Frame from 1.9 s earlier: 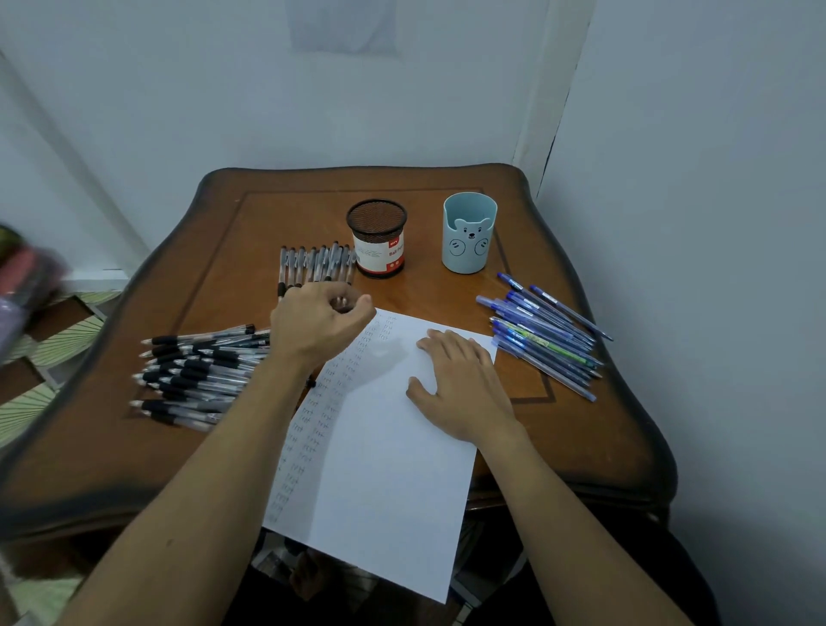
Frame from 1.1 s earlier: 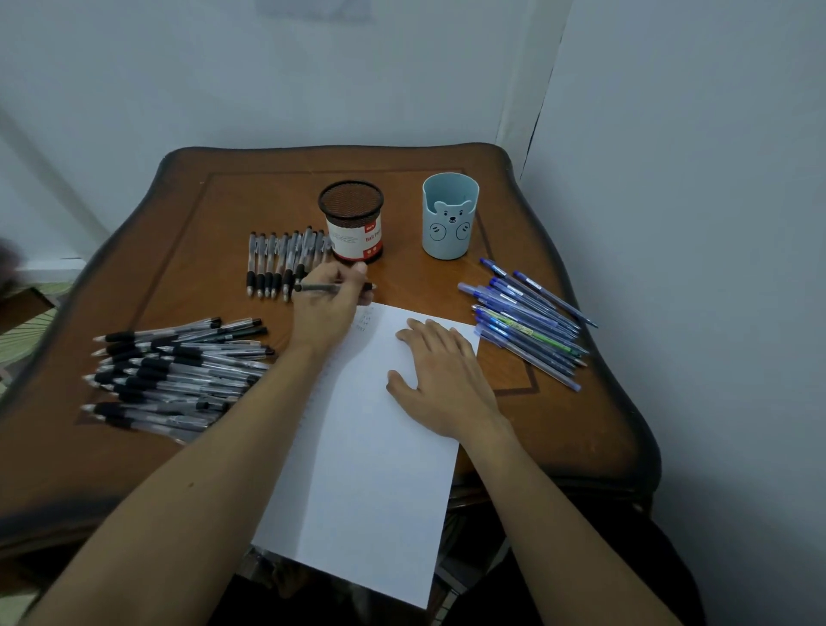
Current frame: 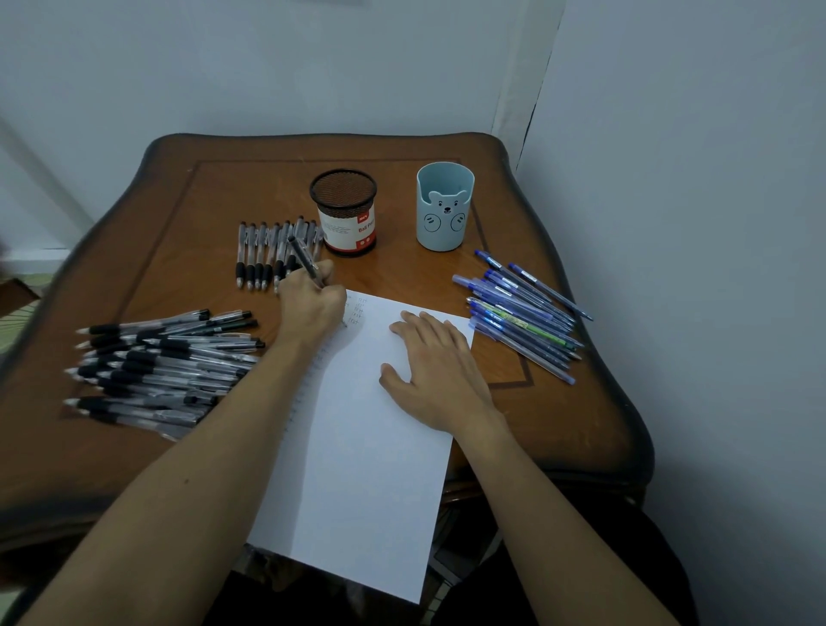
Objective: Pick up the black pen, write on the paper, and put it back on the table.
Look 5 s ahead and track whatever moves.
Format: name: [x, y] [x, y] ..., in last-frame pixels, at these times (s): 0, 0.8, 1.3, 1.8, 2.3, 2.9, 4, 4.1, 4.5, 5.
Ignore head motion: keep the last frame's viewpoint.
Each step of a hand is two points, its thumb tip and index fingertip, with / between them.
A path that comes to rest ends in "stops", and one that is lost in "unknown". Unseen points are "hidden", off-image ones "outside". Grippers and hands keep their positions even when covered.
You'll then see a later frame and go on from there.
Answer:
clear pen with black grip: [314, 275] [318, 278] [319, 278] [295, 274] [313, 271] [256, 239] [259, 253] [259, 253] [259, 253] hidden
clear pen with black grip: hidden hidden hidden hidden hidden hidden hidden hidden [204, 317] [219, 277]
left hand: [326, 299]/[321, 297] [332, 298]/[323, 303] [334, 302]/[327, 303] [322, 287]/[320, 276] [310, 238]/[325, 249] [254, 276]/[262, 257] [238, 311]/[242, 301] [245, 314]/[247, 309] [234, 307]/[240, 307] [244, 267]/[253, 257]

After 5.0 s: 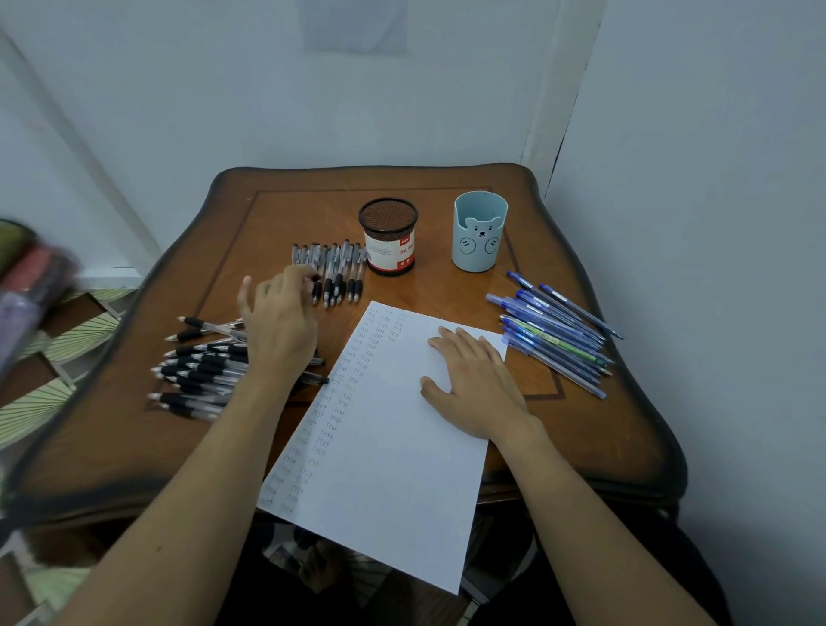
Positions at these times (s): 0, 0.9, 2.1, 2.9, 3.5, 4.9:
clear pen with black grip: [281, 292] [350, 298] [355, 295] [364, 297] [364, 299] [332, 257]
left hand: [304, 283]/[310, 275] [352, 261]/[374, 254] [370, 322]/[363, 319] [373, 322]/[370, 317] [374, 321]/[372, 319] [340, 255]/[349, 275]

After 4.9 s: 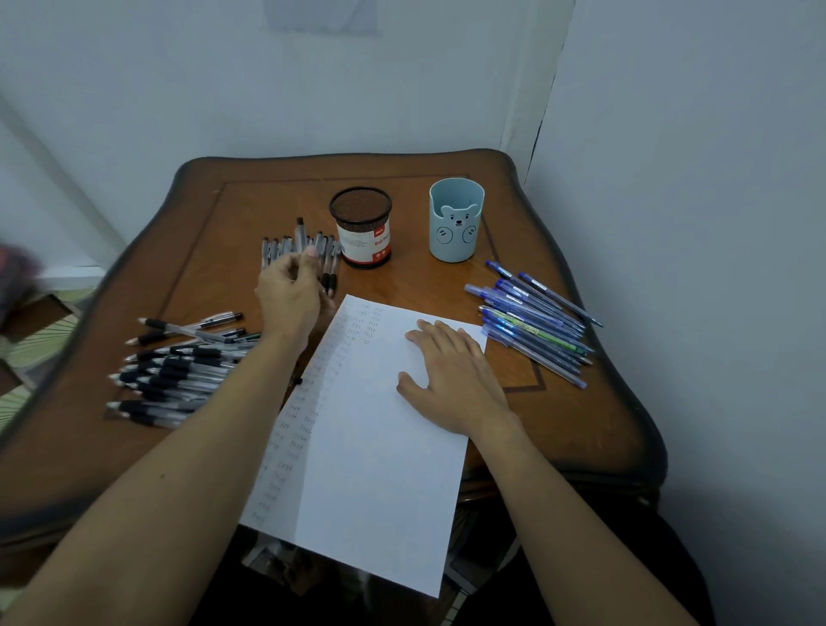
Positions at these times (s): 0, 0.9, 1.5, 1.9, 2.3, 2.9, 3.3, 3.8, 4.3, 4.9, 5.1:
clear pen with black grip: [301, 250] [272, 262] hidden hidden hidden hidden hidden hidden hidden hidden hidden
clear pen with black grip: [185, 330] [185, 330] [184, 326] [241, 283] [308, 290] [323, 295] [338, 304] stops
left hand: [309, 249]/[321, 269] [274, 271]/[283, 265] [234, 310]/[224, 313] [279, 277]/[273, 265] [334, 271]/[332, 265] [318, 256]/[344, 259] [380, 296]/[365, 301] [345, 322]/[337, 324] stops

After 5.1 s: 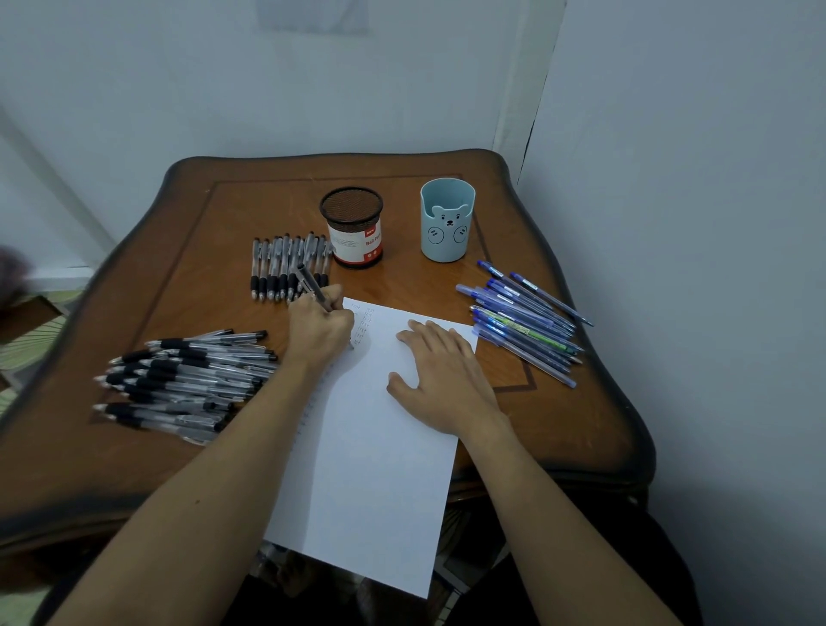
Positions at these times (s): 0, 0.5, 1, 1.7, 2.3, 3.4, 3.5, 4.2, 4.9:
clear pen with black grip: [323, 301] [325, 303] [323, 288] [263, 261] [255, 259] hidden hidden hidden hidden
solid black pen: hidden hidden hidden hidden hidden [229, 332] [232, 327] [292, 287] [313, 318]
left hand: [335, 323]/[330, 321] [339, 324]/[337, 324] [343, 274]/[337, 287] [257, 259]/[279, 286] [261, 287]/[247, 250] [249, 320]/[250, 319] [252, 313]/[255, 308] [316, 278]/[288, 279] [335, 323]/[329, 328]

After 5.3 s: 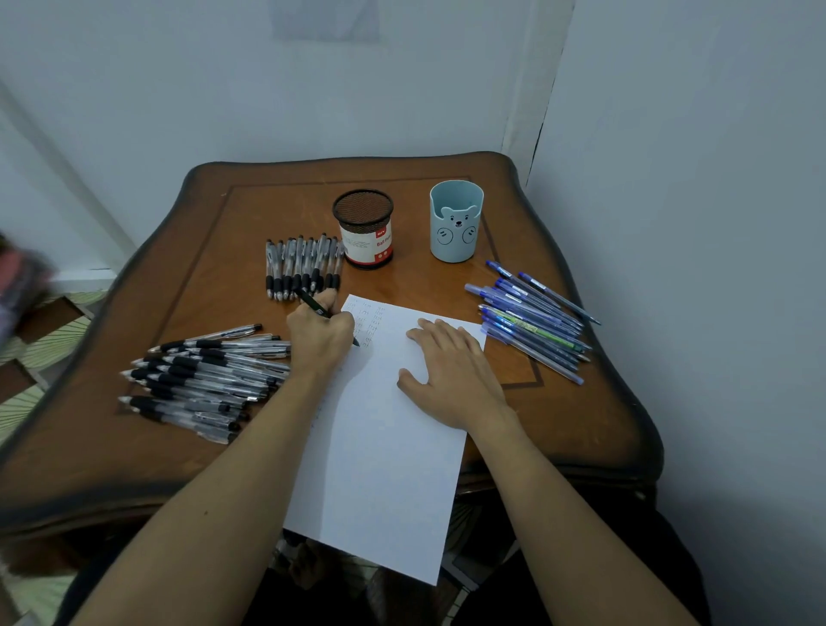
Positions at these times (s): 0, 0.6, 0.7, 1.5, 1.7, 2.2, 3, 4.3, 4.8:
solid black pen: [327, 316] [329, 317] [328, 317] [327, 317] [335, 317] [303, 276] outside outside hidden
left hand: [337, 328]/[332, 332] [338, 329]/[333, 332] [339, 330]/[334, 333] [341, 323]/[340, 328] [363, 307]/[351, 306] [332, 279]/[335, 284] outside outside [196, 386]/[200, 361]
right hand: [401, 364]/[408, 326] [401, 364]/[408, 326] [401, 364]/[408, 326] [399, 369]/[408, 326] [399, 375]/[407, 338] [384, 357]/[389, 325] outside outside [293, 369]/[294, 335]

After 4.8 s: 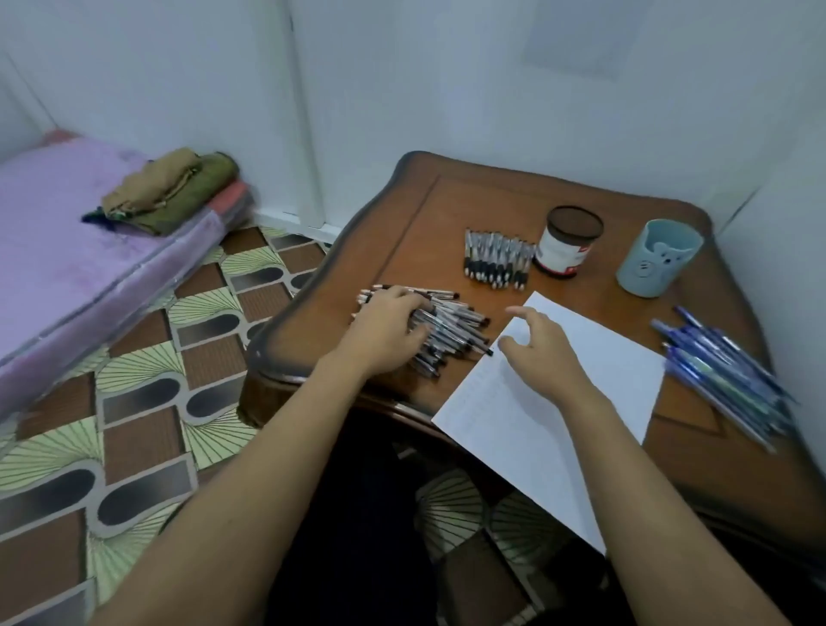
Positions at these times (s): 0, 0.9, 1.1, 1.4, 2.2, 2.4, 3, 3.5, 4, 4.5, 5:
clear pen with black grip: [407, 310] [462, 286] [476, 290] [474, 308] [537, 301] [540, 302] [527, 294] [531, 295] [538, 299] [542, 302] [525, 296]
left hand: [427, 323]/[429, 306] [458, 292]/[470, 278] [497, 292]/[487, 303] [511, 306]/[479, 331] [558, 277]/[565, 306] [578, 307]/[567, 312] [533, 317]/[526, 315] [531, 319]/[529, 314] [535, 317]/[541, 315] [542, 321]/[544, 317] [533, 315]/[536, 314]
right hand: [502, 337]/[504, 310] [533, 358]/[535, 333] [534, 356]/[535, 333] [533, 356]/[534, 331] [614, 363]/[616, 338] [617, 373]/[614, 347] [612, 375]/[611, 347] stops

